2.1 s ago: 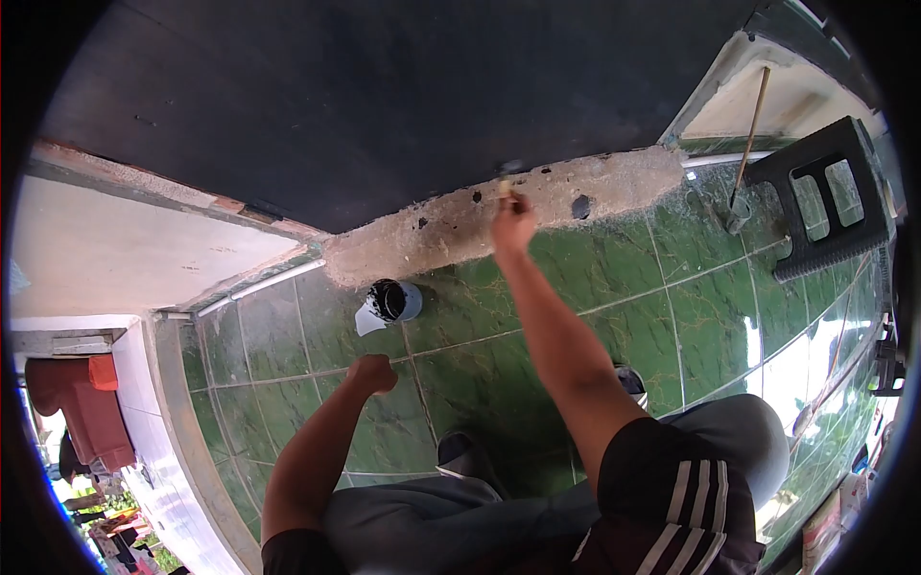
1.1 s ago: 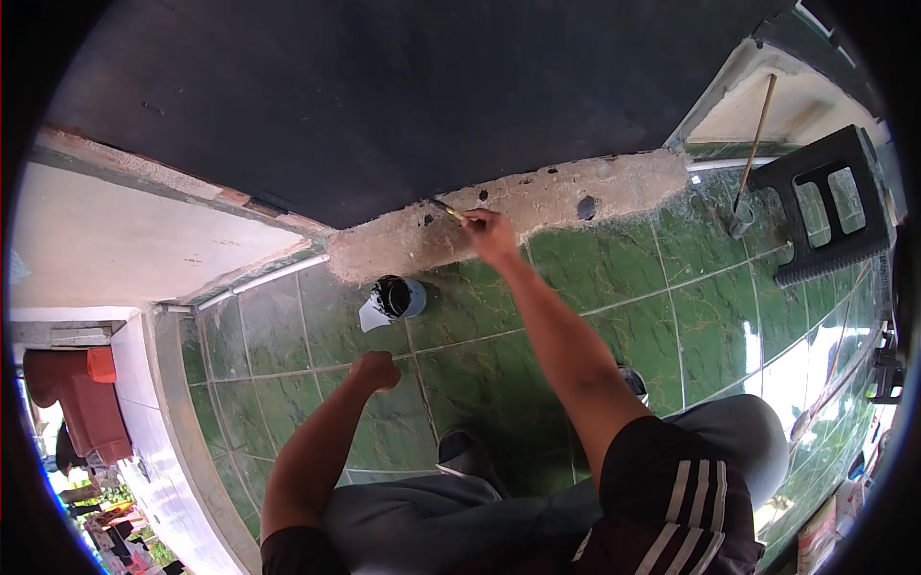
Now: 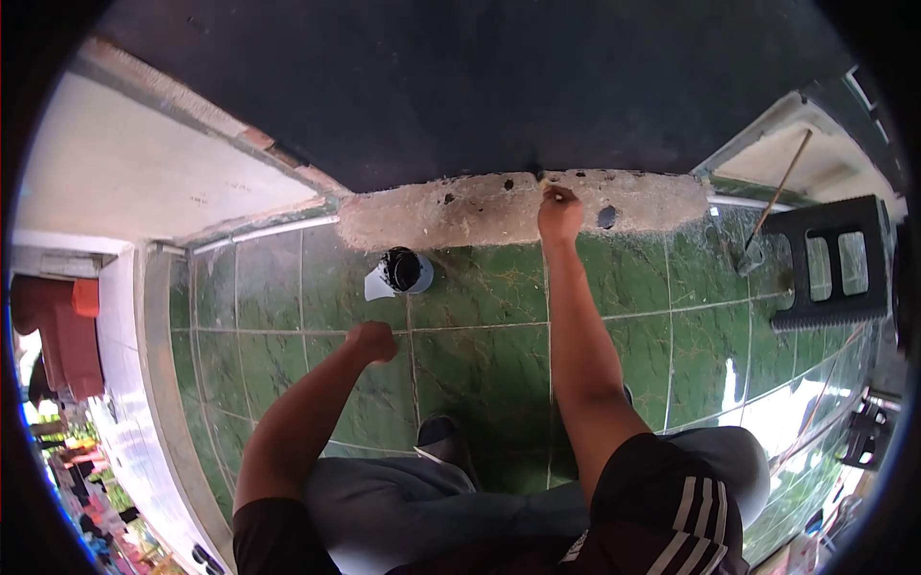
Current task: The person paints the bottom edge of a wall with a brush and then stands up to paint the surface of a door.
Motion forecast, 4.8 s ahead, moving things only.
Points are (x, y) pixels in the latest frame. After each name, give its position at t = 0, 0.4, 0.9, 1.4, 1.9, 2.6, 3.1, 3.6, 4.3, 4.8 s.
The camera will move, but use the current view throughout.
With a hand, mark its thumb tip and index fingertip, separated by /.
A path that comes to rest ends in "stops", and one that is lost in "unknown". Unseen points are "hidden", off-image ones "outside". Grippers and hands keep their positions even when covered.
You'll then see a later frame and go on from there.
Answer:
small paintbrush with yellowish handle: (544, 184) (539, 179) (543, 182) (556, 184) (493, 181) (508, 168) (613, 147) (475, 191) stops
right hand: (551, 188)/(552, 186) (544, 188)/(544, 185) (550, 189)/(550, 188) (564, 192)/(564, 186) (506, 198)/(502, 192) (520, 185)/(516, 180) (612, 162)/(611, 158) (486, 199)/(484, 194) (482, 186)/(481, 181) (482, 194)/(478, 188)

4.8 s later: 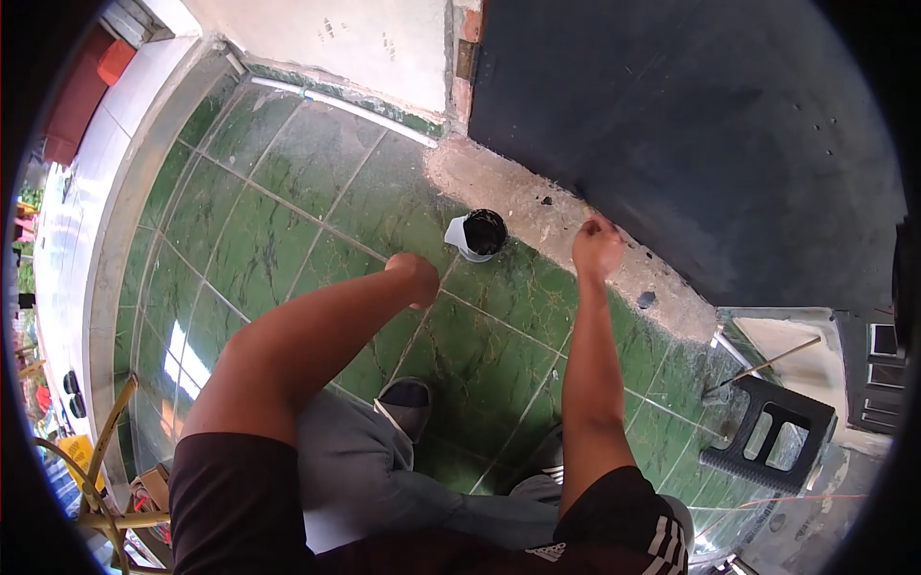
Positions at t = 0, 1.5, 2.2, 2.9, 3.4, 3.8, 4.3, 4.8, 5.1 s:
small paintbrush with yellowish handle: (591, 213) (604, 215) (552, 203) (582, 183) (504, 230) (497, 230) (572, 214) (585, 210) (583, 213)
left hand: (406, 302)/(412, 293) (405, 302)/(410, 296) (406, 273)/(410, 263) (413, 266)/(415, 258) (455, 215)/(442, 227) (449, 235)/(451, 237) (432, 215)/(431, 228) (408, 274)/(411, 266) (402, 280)/(406, 273)
right hand: (593, 223)/(592, 215) (600, 231)/(603, 225) (568, 222)/(571, 217) (594, 197)/(595, 194) (521, 235)/(521, 228) (506, 241)/(507, 232) (581, 231)/(582, 226) (595, 218)/(597, 215) (592, 228)/(594, 221)

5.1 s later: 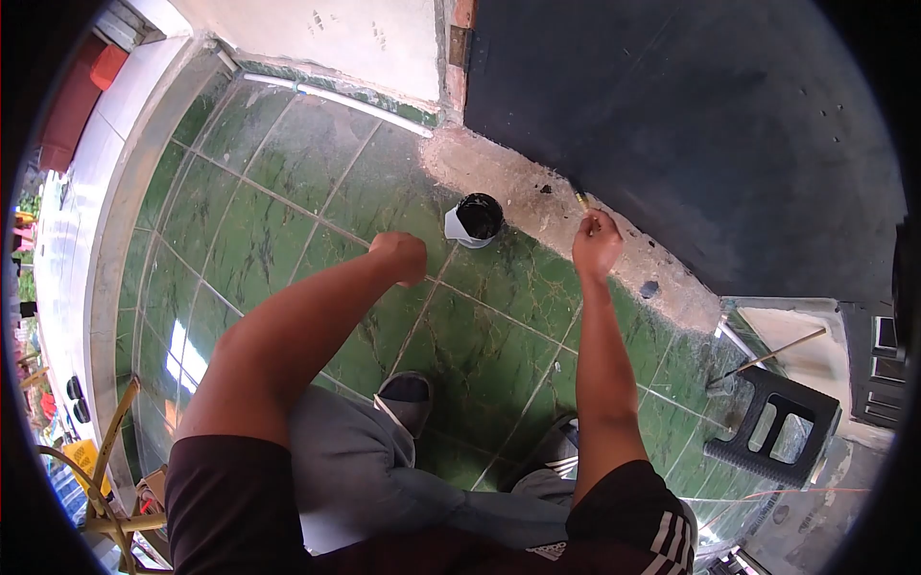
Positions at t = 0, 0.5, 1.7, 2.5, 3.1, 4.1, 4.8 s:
small paintbrush with yellowish handle: (583, 201) (596, 194) (596, 196) (566, 216) (568, 209) (585, 196) (597, 205)
white plastic cup of black paint: (476, 218) (476, 218) (478, 219) (543, 201) (534, 183) (501, 186) (500, 195)
left hand: (398, 273)/(403, 266) (399, 275)/(402, 269) (471, 229)/(459, 239) (526, 196)/(522, 204) (515, 181)/(516, 188) (482, 183)/(484, 191) (483, 191)/(482, 196)

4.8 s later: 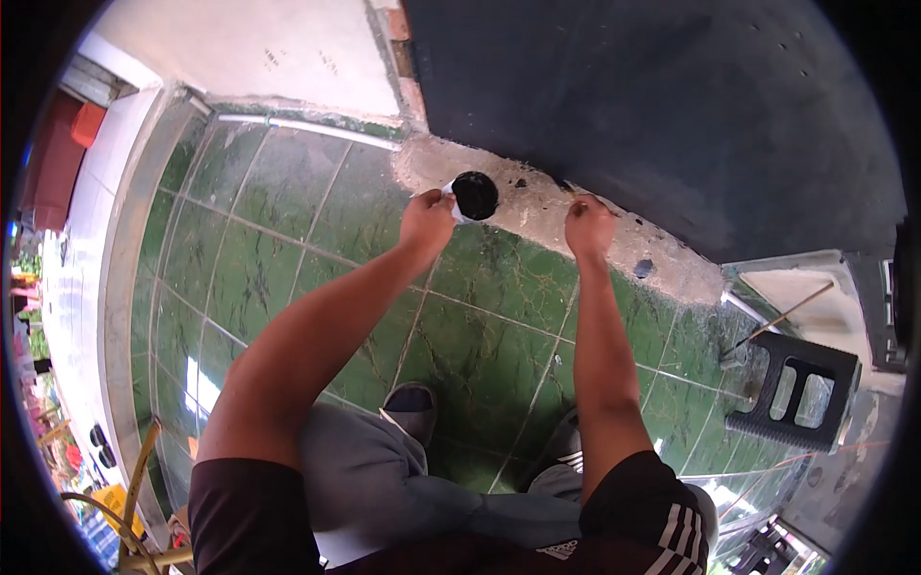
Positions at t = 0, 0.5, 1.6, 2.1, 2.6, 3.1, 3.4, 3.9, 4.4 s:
small paintbrush with yellowish handle: (571, 191) (652, 205) (668, 209) (636, 170) (671, 169) (759, 267) (855, 260) (754, 289) (784, 261)
white plastic cup of black paint: (471, 197) (476, 213) (526, 272) (539, 276) (527, 281) (539, 283) (568, 296) (576, 306) (581, 295)
left hand: (451, 196)/(452, 201) (455, 209)/(456, 209) (514, 257)/(508, 263) (525, 265)/(516, 267) (515, 266)/(505, 269) (528, 270)/(524, 276) (556, 282)/(551, 290) (565, 291)/(561, 298) (567, 279)/(563, 282)
right hand: (583, 202)/(581, 197) (651, 227)/(652, 220) (680, 223)/(679, 220) (649, 183)/(647, 179) (681, 189)/(683, 193) (758, 287)/(757, 282) (852, 279)/(852, 274) (757, 301)/(752, 298) (778, 282)/(779, 278)

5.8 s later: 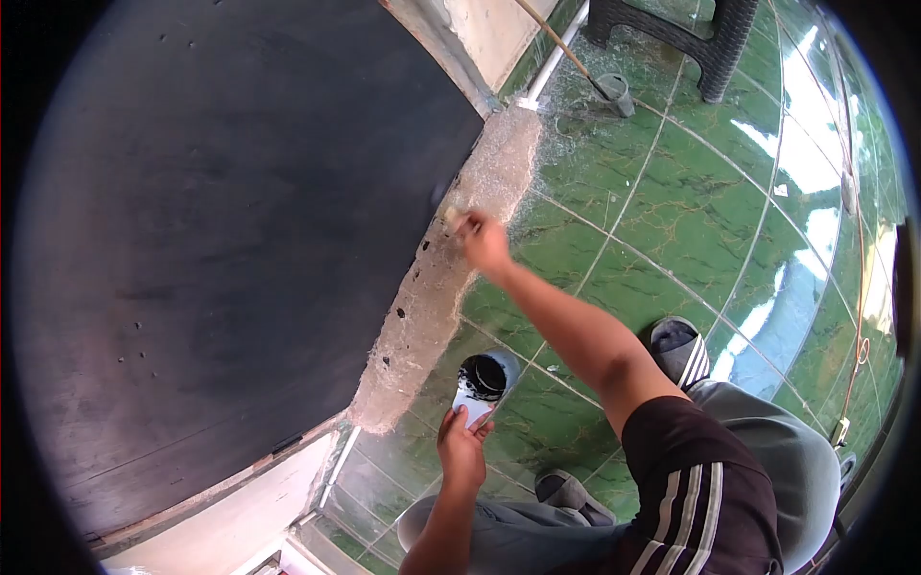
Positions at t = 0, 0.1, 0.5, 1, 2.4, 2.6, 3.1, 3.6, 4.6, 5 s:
small paintbrush with yellowish handle: (453, 214) (426, 270) (505, 158) (502, 146) (408, 216) (390, 263) (369, 320) (373, 226) (483, 130) (368, 386)
white plastic cup of black paint: (484, 381) (481, 382) (478, 384) (480, 383) (455, 378) (460, 377) (475, 370) (480, 367) (459, 408) (436, 429)
left hand: (462, 408)/(466, 400) (459, 410)/(464, 403) (458, 411)/(462, 404) (458, 410)/(463, 403) (438, 407)/(441, 399) (444, 405)/(445, 398) (455, 396)/(457, 389) (462, 390)/(466, 384) (442, 433)/(445, 425) (426, 458)/(431, 448)
right hand: (462, 222)/(460, 221) (448, 265)/(443, 264) (511, 168)/(508, 168) (504, 158)/(501, 158) (425, 233)/(424, 232) (410, 265)/(408, 263) (391, 319)/(381, 315) (399, 242)/(393, 237) (489, 147)/(489, 144) (390, 361)/(383, 360)

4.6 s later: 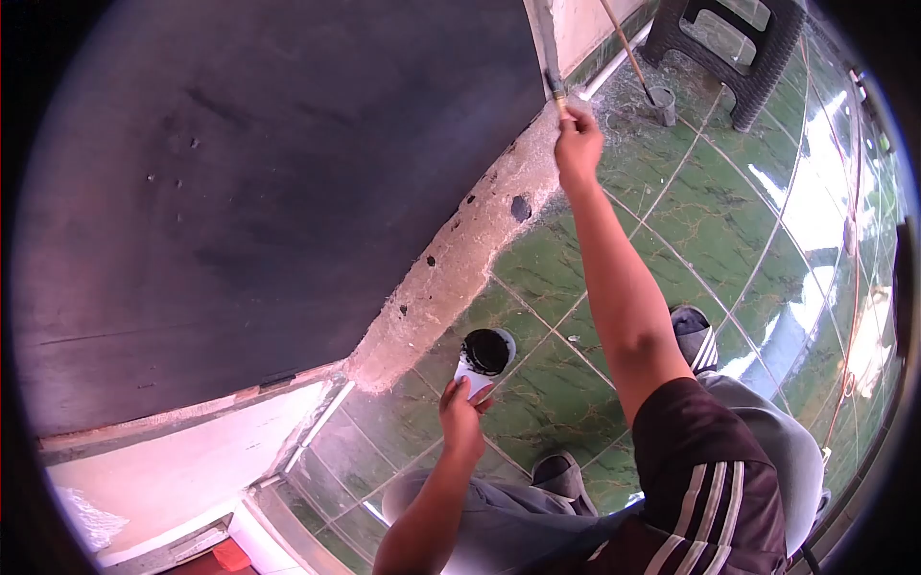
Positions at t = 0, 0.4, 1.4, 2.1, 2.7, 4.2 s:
small paintbrush with yellowish handle: (558, 98) (395, 316) (381, 288) (403, 320) (431, 287) (548, 102)
white plastic cup of black paint: (485, 356) (458, 376) (417, 434) (430, 423) (437, 404) (477, 355)
left hand: (464, 379)/(465, 375) (444, 405)/(447, 398) (409, 469)/(412, 456) (419, 460)/(423, 447) (425, 445)/(428, 430) (465, 399)/(468, 387)
right hand: (562, 113)/(560, 112) (426, 293)/(418, 292) (403, 299)/(393, 289) (423, 320)/(416, 313) (440, 289)/(438, 284) (549, 116)/(546, 110)

